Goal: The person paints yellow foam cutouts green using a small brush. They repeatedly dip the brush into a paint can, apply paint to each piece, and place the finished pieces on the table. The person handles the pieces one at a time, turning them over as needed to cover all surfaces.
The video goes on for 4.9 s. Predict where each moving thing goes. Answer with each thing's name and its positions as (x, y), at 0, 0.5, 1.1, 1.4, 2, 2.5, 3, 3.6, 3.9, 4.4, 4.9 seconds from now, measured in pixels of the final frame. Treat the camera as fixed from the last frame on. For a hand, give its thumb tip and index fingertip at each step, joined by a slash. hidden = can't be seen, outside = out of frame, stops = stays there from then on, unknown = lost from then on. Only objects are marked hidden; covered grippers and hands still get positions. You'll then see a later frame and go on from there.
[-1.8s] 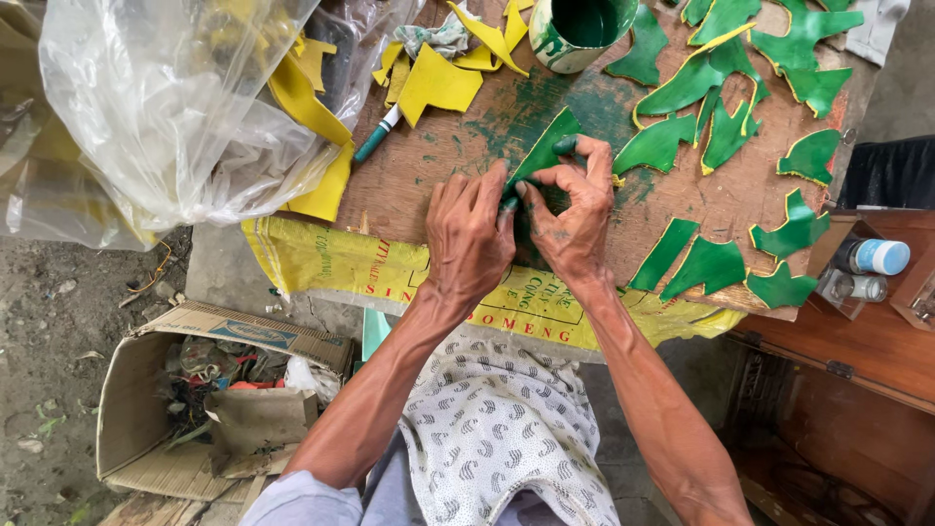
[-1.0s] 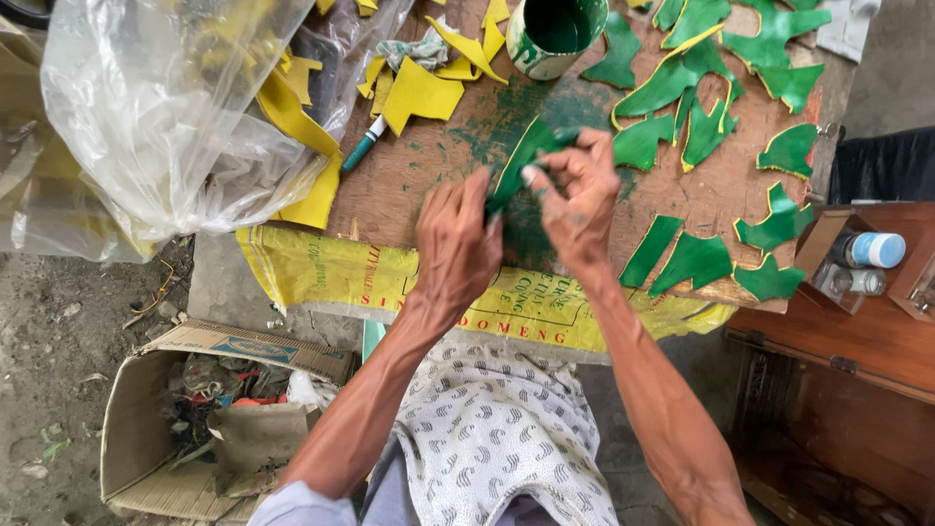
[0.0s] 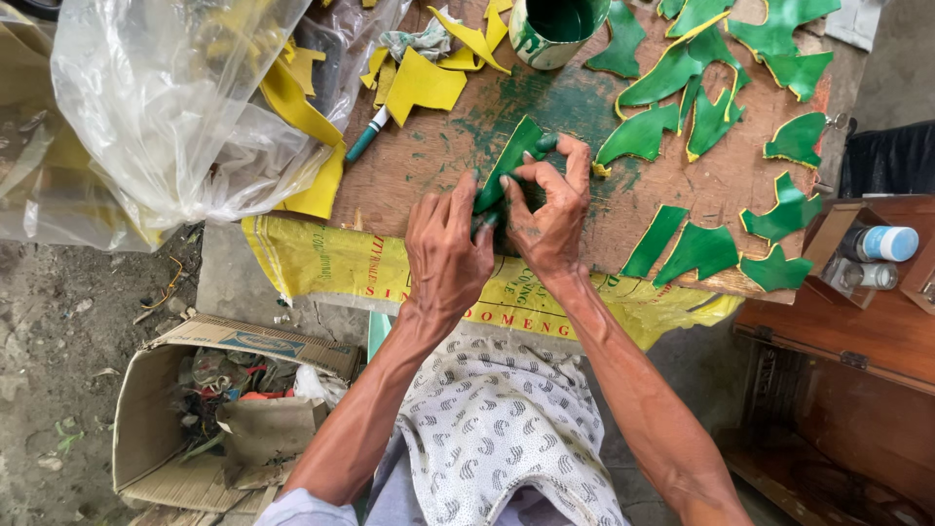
green tapered foam cutout: (511, 161) (494, 188) (492, 188) (493, 185) (492, 184) (492, 185) (490, 182) (492, 182) (495, 190) (491, 191) (492, 183)
left hand: (485, 230)/(468, 172) (468, 247)/(460, 210) (463, 252)/(451, 215) (466, 248)/(451, 210) (464, 248)/(450, 211) (466, 247)/(450, 217) stops
right hand: (506, 180)/(517, 175) (480, 216)/(494, 207) (515, 195)/(532, 193) (474, 228)/(488, 218) (501, 201)/(517, 198) (482, 210)/(496, 205) (507, 189)/(523, 185) (477, 214)/(492, 209) (513, 144)/(532, 141) (497, 155)/(520, 158) (493, 193)/(514, 190)

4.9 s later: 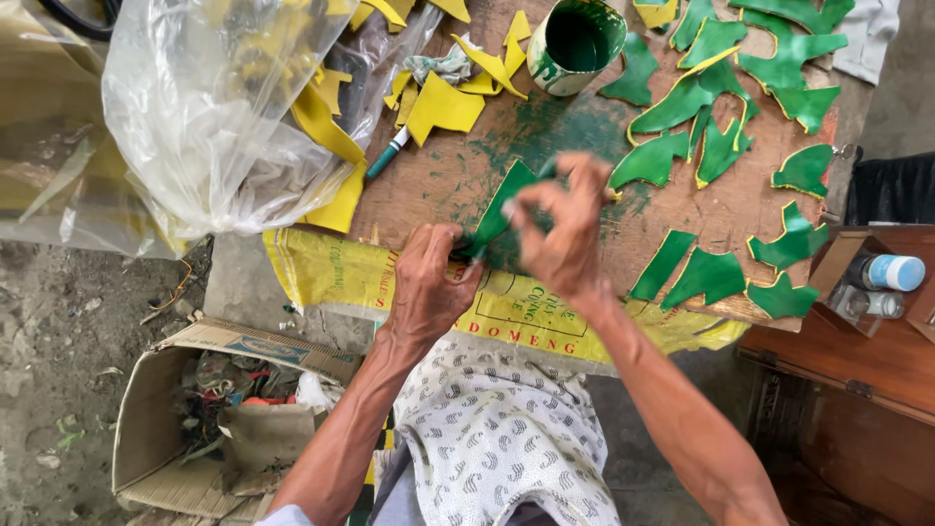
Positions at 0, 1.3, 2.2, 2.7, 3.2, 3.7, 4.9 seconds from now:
green tapered foam cutout: (504, 200) (514, 206) (503, 204) (507, 201) (506, 204) (507, 206) (523, 200)
left hand: (474, 260)/(459, 238) (456, 267)/(452, 230) (438, 260)/(418, 206) (457, 265)/(433, 209) (462, 268)/(435, 207) (473, 265)/(449, 216) (473, 264)/(452, 209)
right hand: (505, 210)/(525, 207) (529, 242)/(540, 236) (479, 238)/(494, 228) (477, 253)/(486, 240) (484, 234)/(497, 224) (526, 180)/(545, 179) (586, 166)/(607, 167)

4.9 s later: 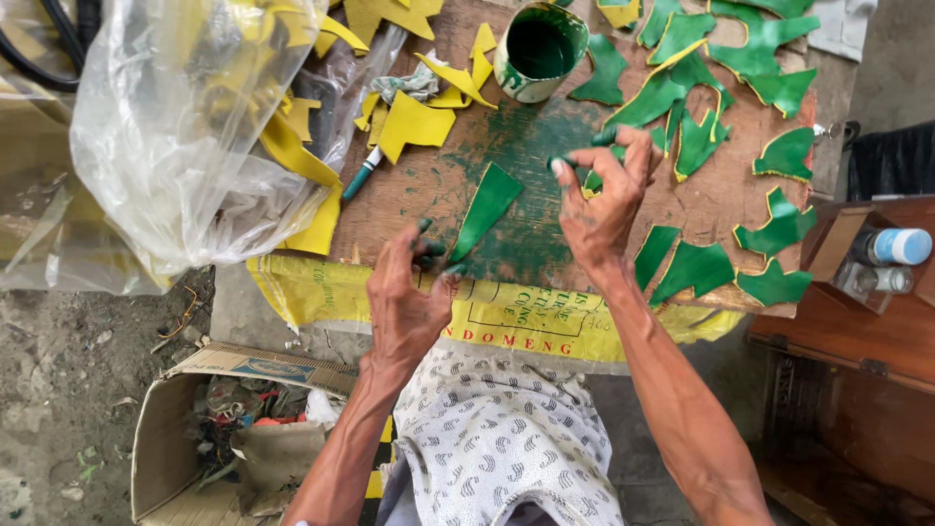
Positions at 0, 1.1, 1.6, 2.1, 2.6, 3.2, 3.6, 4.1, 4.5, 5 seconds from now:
green tapered foam cutout: (488, 206) (711, 215) stops
green curved foam cutout: (628, 158) (628, 158) (628, 158) (628, 158) (633, 163) (630, 132) (580, 158) (494, 199) (489, 198) (495, 183)
left hand: (451, 273)/(423, 221) (680, 233)/(709, 184) (739, 284)/(766, 227) (706, 303)/(721, 287) (609, 204)/(622, 152) (610, 185)/(614, 122) (545, 198)/(545, 180) (463, 245)/(463, 226) (461, 266)/(468, 247) (443, 265)/(457, 244)
right hand: (552, 165)/(574, 164) (773, 290)/(785, 295) (752, 323)/(750, 305) (660, 244)/(656, 231) (739, 189)/(744, 185) (710, 134)/(709, 134) (617, 187)/(619, 185) (520, 197)/(521, 190) (512, 188)/(508, 182) (561, 175)/(550, 158)

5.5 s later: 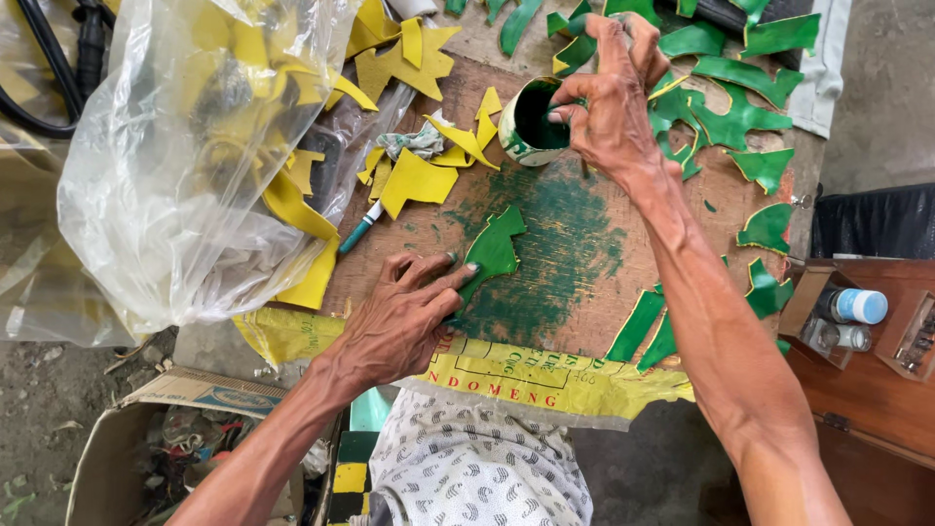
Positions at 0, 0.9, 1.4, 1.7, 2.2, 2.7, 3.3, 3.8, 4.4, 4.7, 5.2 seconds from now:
green curved foam cutout: (494, 247) (491, 248) (487, 282) (482, 297) (484, 294) (488, 286) (499, 281) (494, 279) (488, 279) (491, 272) (492, 282)
left hand: (429, 326)/(448, 307) (437, 327)/(450, 309) (454, 351)/(449, 341) (457, 350)/(447, 345) (457, 351)/(445, 345) (457, 349)/(435, 324) (490, 325)/(464, 276) (478, 321)/(461, 286) (477, 315)/(451, 286) stops
right hand: (558, 123)/(558, 107) (553, 117)/(561, 110) (489, 304)/(494, 294) (476, 320)/(481, 309) (471, 320)/(479, 308) (470, 295)/(480, 287) (501, 282)/(505, 277) (488, 294)/(496, 283) (472, 296)/(483, 288) (473, 284)/(486, 279) (507, 238)/(526, 238)

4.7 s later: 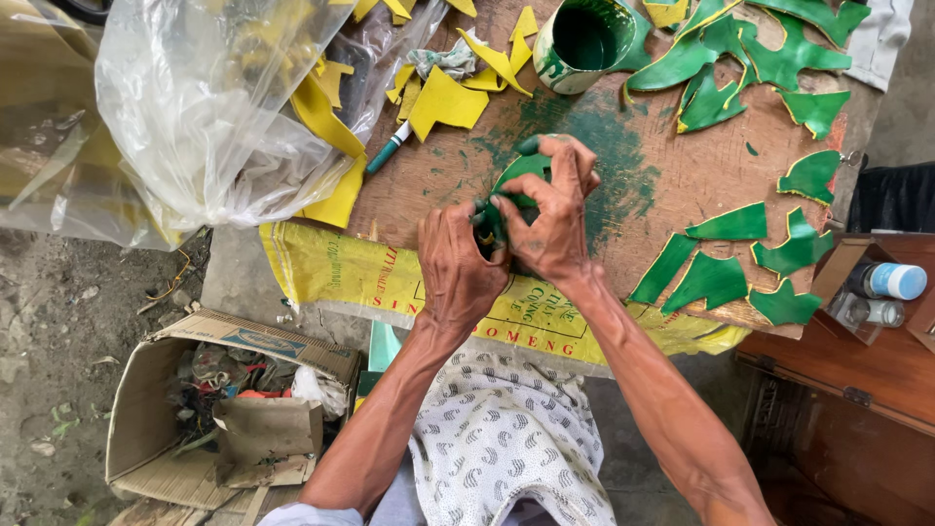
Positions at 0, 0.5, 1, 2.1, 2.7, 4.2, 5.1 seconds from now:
left hand: (499, 234)/(476, 204) (495, 236)/(477, 209) (498, 240)/(479, 214) (498, 241)/(478, 221) (497, 239)/(478, 217) (500, 239)/(480, 220) (499, 241)/(477, 237)
right hand: (495, 208)/(509, 202) (533, 161)/(552, 161) (524, 170)/(544, 173) (543, 190)/(559, 191) (517, 210)/(533, 207) (518, 193)/(536, 192) (559, 137)/(581, 135)

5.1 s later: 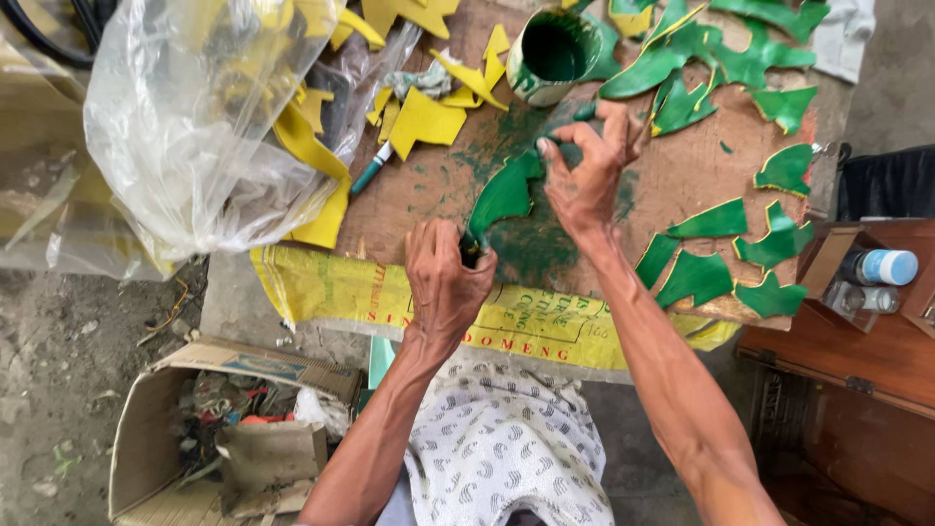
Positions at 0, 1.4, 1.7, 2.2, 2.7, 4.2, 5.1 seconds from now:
left hand: (483, 247)/(460, 244) (484, 245)/(463, 241) (486, 244)/(465, 239) (485, 243)/(464, 241) (481, 257)/(468, 239) (440, 273)/(444, 257) (444, 271)/(446, 255)
right hand: (536, 141)/(557, 138) (525, 173)/(541, 165) (513, 183)/(529, 178) (512, 163)/(533, 159) (503, 222)/(508, 218) (472, 251)/(483, 244) (472, 257)/(479, 243)

